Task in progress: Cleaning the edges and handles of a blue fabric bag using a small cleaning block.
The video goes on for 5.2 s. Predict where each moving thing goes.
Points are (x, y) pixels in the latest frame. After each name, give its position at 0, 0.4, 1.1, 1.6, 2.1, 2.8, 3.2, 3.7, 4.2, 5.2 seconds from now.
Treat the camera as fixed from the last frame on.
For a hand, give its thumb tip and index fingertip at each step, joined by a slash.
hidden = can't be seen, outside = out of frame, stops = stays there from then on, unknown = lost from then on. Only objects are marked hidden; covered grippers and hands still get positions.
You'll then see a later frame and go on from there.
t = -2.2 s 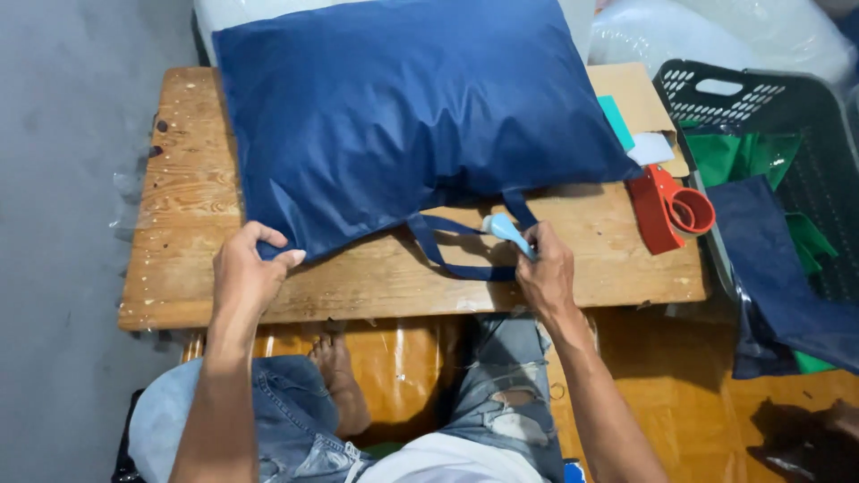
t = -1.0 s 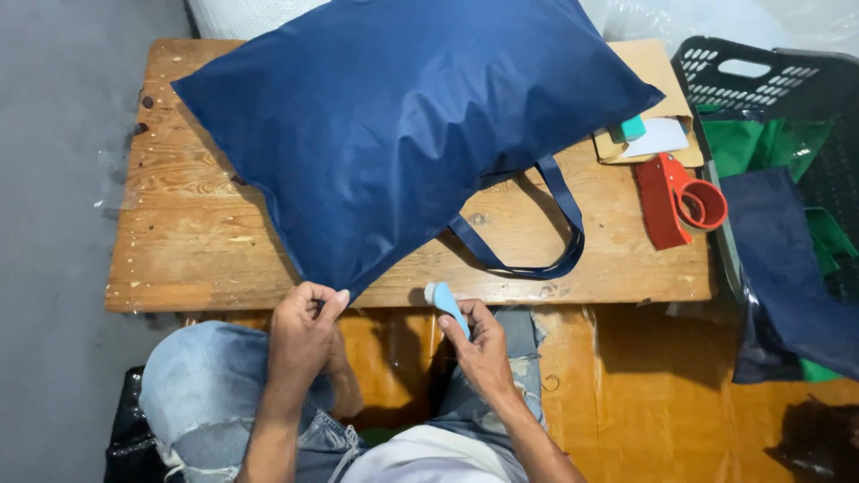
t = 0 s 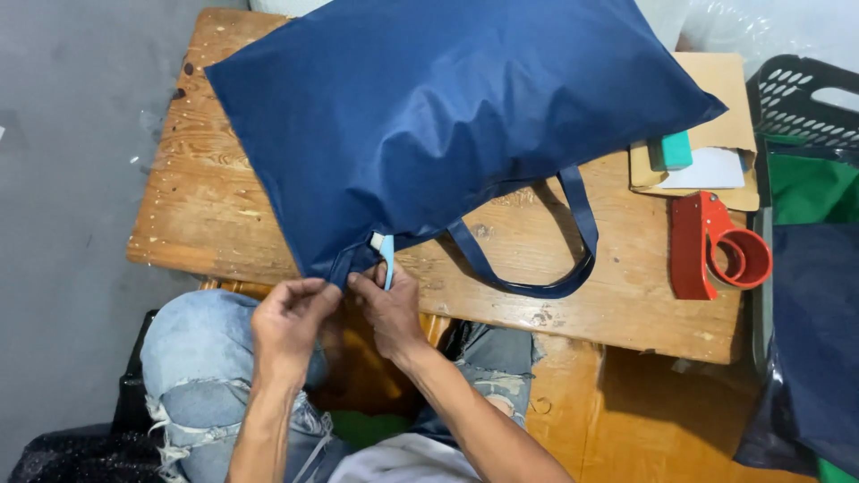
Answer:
stuffed navy blue fabric bag: (440, 118) (431, 116) (430, 114) (409, 107) (423, 104) (423, 111) (436, 103) (415, 86) stops
small light blue cleaning brush: (385, 251) (380, 252) (360, 271) (346, 285) (334, 281) (454, 219) (427, 163) (466, 172) (442, 214) (471, 176)
left hand: (336, 292)/(323, 288) (323, 295)/(323, 289) (306, 285)/(315, 289) (317, 286)/(314, 283) (304, 288)/(306, 280) (373, 277)/(337, 252) (390, 202)/(420, 200) (402, 191)/(432, 173) (422, 179)/(420, 154) (409, 154)/(416, 139)
right hand: (349, 275)/(370, 285) (350, 283)/(375, 293) (359, 283)/(375, 302) (350, 297)/(362, 316) (341, 292)/(356, 302) (445, 241)/(455, 248) (450, 181)/(455, 183) (445, 176)/(459, 168) (456, 230)/(451, 224) (470, 188)/(481, 184)

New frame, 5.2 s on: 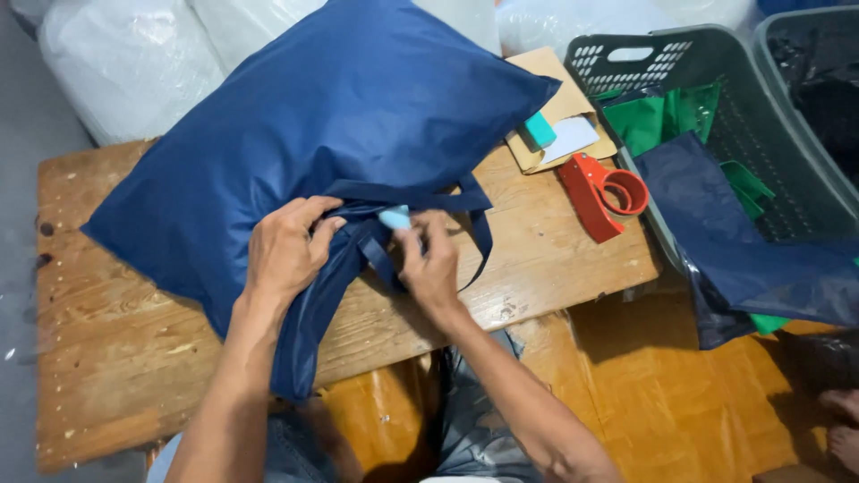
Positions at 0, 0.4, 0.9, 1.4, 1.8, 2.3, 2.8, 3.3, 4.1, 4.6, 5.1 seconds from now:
stuffed navy blue fabric bag: (319, 164) (317, 162) (320, 167) (335, 162) (340, 164) (351, 165) (341, 164) (336, 161) (338, 158) stops
small light blue cleaning brush: (396, 219) (418, 205) (414, 205) (475, 183) (459, 228) (449, 132) (501, 151) (427, 188) (547, 130) (550, 122) (533, 117)
left hand: (337, 221)/(338, 207) (333, 226)/(334, 184) (377, 202)/(344, 186) (362, 195)/(354, 178) (336, 207)/(339, 197) (429, 201)/(363, 156) (425, 137)/(380, 142) (422, 130)/(376, 144) (417, 133)/(379, 154) (410, 134)/(377, 156) (408, 133)/(376, 154)
right hand: (399, 229)/(407, 222) (422, 213)/(427, 204) (416, 215)/(422, 207) (473, 186)/(473, 183) (452, 238)/(464, 237) (420, 142)/(428, 146) (469, 155)/(504, 130) (433, 200)/(436, 188) (541, 135)/(552, 130) (552, 130)/(559, 126) (536, 125)/(542, 120)

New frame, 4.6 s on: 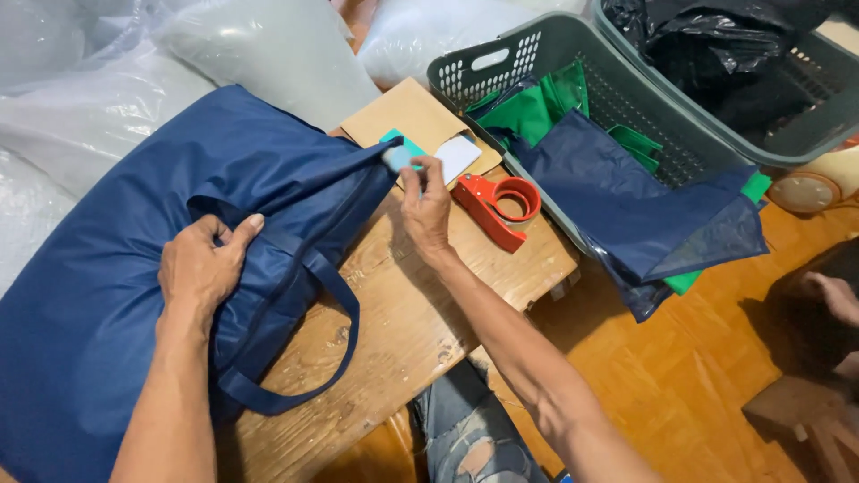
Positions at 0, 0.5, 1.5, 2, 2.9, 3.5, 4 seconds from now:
small light blue cleaning brush: (399, 160) (380, 160) (367, 184) (325, 232) (351, 264) (332, 241) (250, 344)
left hand: (255, 221)/(230, 252) (252, 219)/(229, 250) (250, 218)/(228, 251) (254, 216)/(231, 251) (277, 218)/(238, 253) stops
right hand: (403, 167)/(410, 161) (386, 168)/(391, 160) (380, 187)/(378, 182) (331, 240)/(333, 229) (354, 274)/(358, 263) (339, 249)/(342, 245) (255, 353)/(264, 347)

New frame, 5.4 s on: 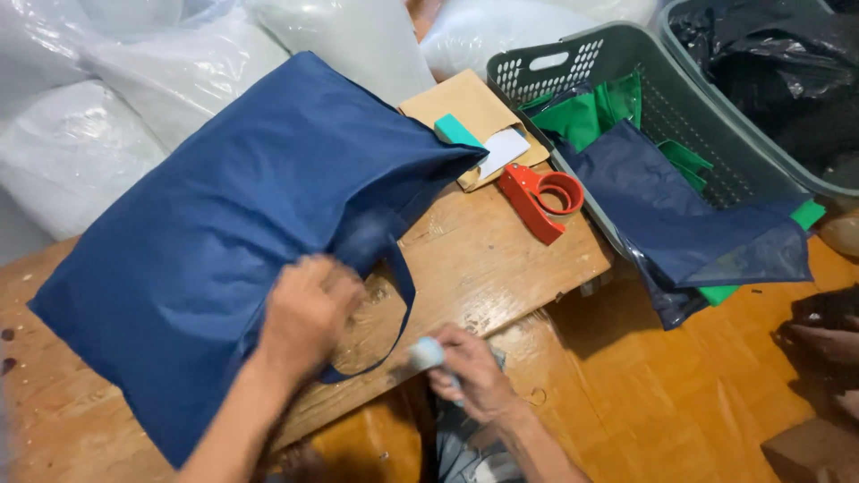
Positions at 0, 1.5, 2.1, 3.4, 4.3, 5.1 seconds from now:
stuffed navy blue fabric bag: (255, 228) (245, 257) (232, 235) (229, 235) (244, 230) (240, 233)
small light blue cleaning brush: (429, 356) (445, 214) (392, 246) (291, 378) (292, 379) (331, 344)
left hand: (353, 291)/(354, 290) (133, 317)/(134, 357) (109, 297)/(43, 310) (217, 332)/(148, 280) (295, 356)/(297, 355) (297, 343)/(292, 347)
right hand: (439, 356)/(429, 346) (421, 235)/(454, 189) (379, 270)/(400, 235) (301, 371)/(298, 371) (307, 384)/(297, 379) (346, 352)/(338, 341)

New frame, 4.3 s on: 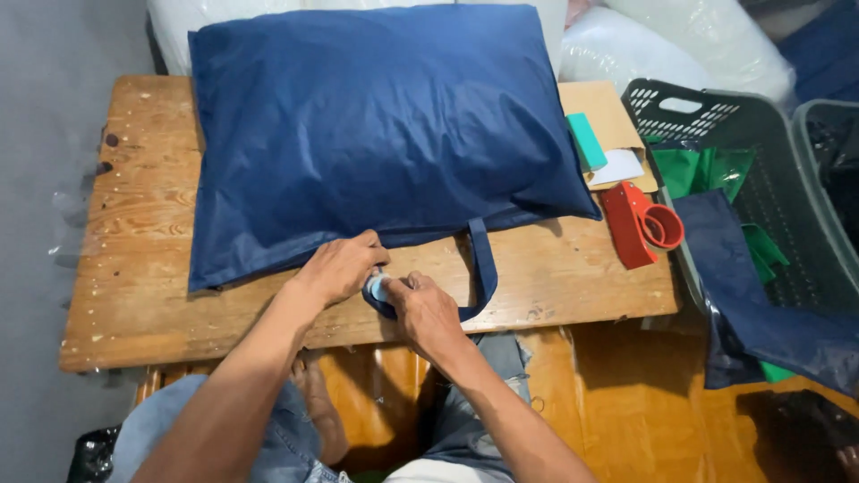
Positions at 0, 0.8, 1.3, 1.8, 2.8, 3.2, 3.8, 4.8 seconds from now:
stuffed navy blue fabric bag: (378, 137) (378, 137) (372, 135) (366, 143) (365, 140) (368, 139) (365, 150) (370, 150)
small light blue cleaning brush: (378, 287) (415, 273) (438, 276) (446, 280) (438, 276) (453, 270) (442, 286) (454, 266)
left hand: (374, 270)/(376, 270) (385, 258)/(377, 261) (403, 275)/(393, 276) (413, 282)/(401, 280) (418, 287)/(422, 284) (416, 295)/(419, 297) (428, 301)/(418, 286) (429, 336)/(436, 311)
right hand: (393, 297)/(381, 290) (428, 284)/(420, 272) (446, 289)/(442, 275) (454, 292)/(451, 276) (446, 289)/(441, 275) (456, 285)/(452, 271) (449, 299)/(444, 282) (467, 274)/(456, 264)

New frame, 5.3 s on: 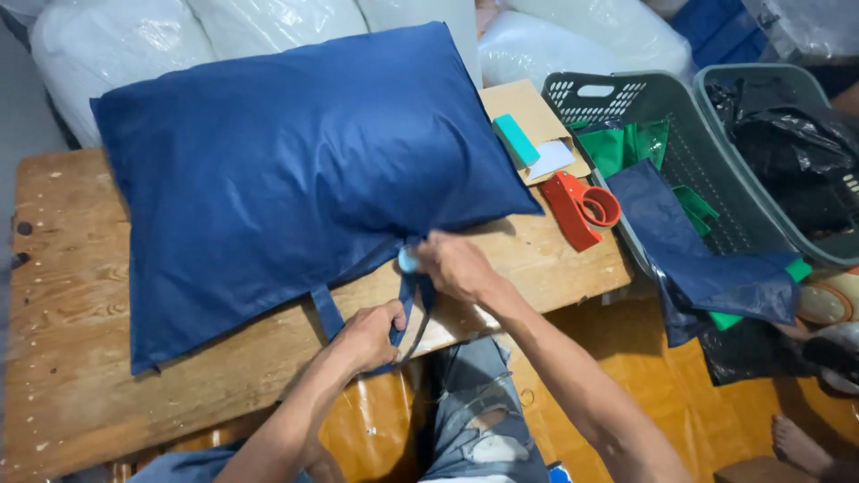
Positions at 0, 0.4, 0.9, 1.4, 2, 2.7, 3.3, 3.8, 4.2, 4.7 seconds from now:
small light blue cleaning brush: (409, 259) (408, 273) (409, 290) (412, 292) (410, 245) (389, 204) (370, 190) (416, 210) (400, 211) (301, 158)
left hand: (397, 356)/(399, 329) (395, 354)/(399, 328) (386, 348)/(386, 337) (305, 182)/(302, 173) (313, 182)/(304, 179) (303, 166)/(295, 167) (298, 155)/(293, 157) (295, 154)/(290, 160) (293, 154)/(290, 159) (287, 160)/(292, 165)
right hand: (421, 262)/(430, 265) (423, 275)/(415, 279) (415, 296)/(405, 283) (419, 301)/(411, 287) (422, 255)/(413, 247) (398, 216)/(393, 196) (384, 198)/(371, 186) (425, 221)/(418, 207) (408, 220)/(400, 206) (312, 171)/(305, 153)

